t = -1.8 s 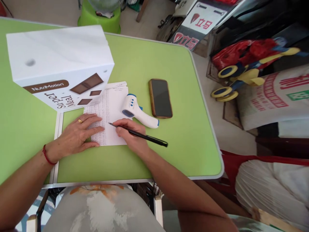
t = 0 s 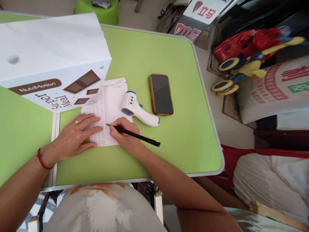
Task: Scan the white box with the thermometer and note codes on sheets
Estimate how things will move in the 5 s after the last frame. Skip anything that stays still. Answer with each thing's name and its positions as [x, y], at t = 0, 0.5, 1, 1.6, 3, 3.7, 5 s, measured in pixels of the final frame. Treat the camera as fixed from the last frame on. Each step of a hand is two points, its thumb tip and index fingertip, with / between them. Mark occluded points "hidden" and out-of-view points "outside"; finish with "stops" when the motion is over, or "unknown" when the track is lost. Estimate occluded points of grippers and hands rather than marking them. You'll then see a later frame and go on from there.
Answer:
white NutriMotion box: [57, 64] [57, 64] [57, 64] [57, 64] [57, 64] [57, 64] [77, 95]
white and blue infrared thermometer: [138, 110] [138, 110] [138, 110] [138, 110] [138, 110] [138, 110] [115, 140]
black pen: [134, 135] [134, 136] [135, 134] [138, 133] [134, 139] [118, 139] [118, 139]
right hand: [112, 127]/[113, 130] [113, 127]/[114, 131] [113, 126]/[115, 129] [115, 125]/[117, 129] [117, 125]/[112, 126] [124, 123]/[115, 123] [106, 163]/[104, 152]

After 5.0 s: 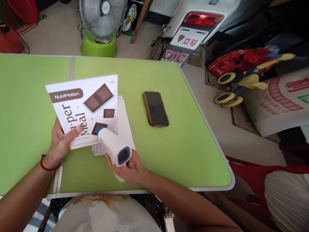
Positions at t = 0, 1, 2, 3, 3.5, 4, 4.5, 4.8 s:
white NutriMotion box: [84, 110] [87, 111] [89, 111] [62, 92] stops
white and blue infrared thermometer: [115, 148] [111, 146] [111, 147] [131, 121] [131, 121] [137, 123] stops
black pen: [119, 149] [119, 149] [119, 149] [119, 149] [119, 149] [116, 143] [137, 151] [140, 145]
left hand: [83, 126]/[74, 114] [86, 127]/[79, 117] [88, 129]/[80, 119] [73, 119]/[61, 107] [71, 118]/[62, 110] [82, 138]/[74, 129] [99, 151]/[103, 138] [99, 151]/[103, 138]
right hand: [106, 168]/[106, 159] [101, 163]/[103, 159] [102, 165]/[104, 159] [134, 128]/[133, 117] [136, 130]/[134, 117] [115, 142]/[113, 141] [122, 145]/[120, 137] [121, 136]/[115, 135]

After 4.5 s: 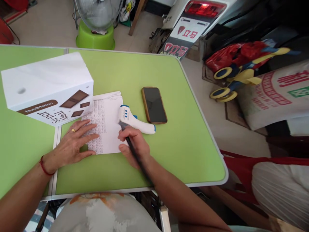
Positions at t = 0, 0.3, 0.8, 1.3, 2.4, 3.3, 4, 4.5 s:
black pen: [134, 151] [138, 145] [131, 143] [128, 143] [129, 143] [131, 143] stops
right hand: [119, 145]/[116, 137] [117, 135]/[112, 134] [111, 137]/[113, 141] [110, 136]/[112, 142] [112, 137]/[114, 142] [113, 136]/[115, 141] stops

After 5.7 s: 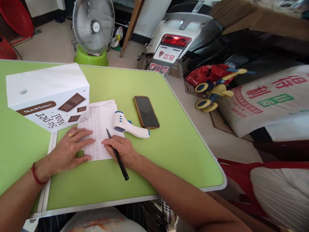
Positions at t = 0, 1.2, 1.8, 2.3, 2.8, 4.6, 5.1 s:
black pen: [117, 155] [117, 155] [117, 155] [117, 155] [118, 155] [112, 151] [108, 153]
left hand: [91, 155]/[95, 142] [92, 157]/[96, 142] [92, 157]/[96, 143] [91, 156]/[96, 142] [90, 155]/[96, 141] [43, 110]/[40, 99] [65, 122]/[55, 105]
right hand: [106, 145]/[102, 145] [106, 145]/[102, 146] [106, 146]/[103, 146] [107, 145]/[102, 146] [107, 144]/[103, 145] [113, 142]/[101, 137] [114, 142]/[100, 138]

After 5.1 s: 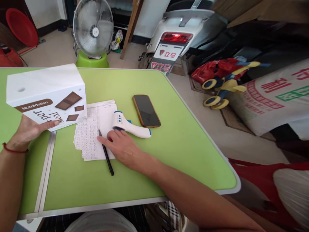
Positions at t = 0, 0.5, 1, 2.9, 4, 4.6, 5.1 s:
white NutriMotion box: [48, 97] [55, 94] [69, 103] [74, 107] [67, 101] [57, 95] [56, 97]
white and blue infrared thermometer: [128, 126] [122, 124] [104, 141] [96, 143] [96, 139] [123, 123] [121, 125]
left hand: [62, 122]/[52, 106] [61, 115]/[55, 104] [68, 119]/[68, 111] [70, 124]/[73, 116] [69, 121]/[66, 112] [64, 114]/[54, 102] [56, 116]/[47, 100]
right hand: [112, 142]/[98, 138] [128, 132]/[126, 124] [97, 158]/[96, 151] [86, 163]/[92, 157] [89, 159]/[96, 149] [125, 132]/[124, 125] [122, 136]/[123, 124]

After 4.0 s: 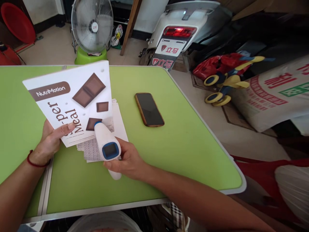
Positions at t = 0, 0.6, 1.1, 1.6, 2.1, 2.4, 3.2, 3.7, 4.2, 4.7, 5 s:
white NutriMotion box: [72, 102] [61, 96] [61, 98] [70, 95] stops
white and blue infrared thermometer: [107, 144] [130, 124] [129, 126] [136, 130] stops
black pen: [114, 156] [114, 156] [114, 156] [116, 153] [128, 150] [164, 149] [141, 151] stops
left hand: [76, 124]/[72, 114] [70, 117]/[58, 103] [61, 119]/[51, 101] [98, 154]/[98, 138] [104, 159]/[104, 135] [106, 160]/[104, 135] [107, 156]/[104, 147] stops
right hand: [101, 166]/[106, 154] [132, 133]/[132, 126] [130, 137]/[130, 125] [113, 148]/[110, 142] [122, 150]/[116, 137] [135, 134]/[119, 138] [118, 144]/[120, 148] stops

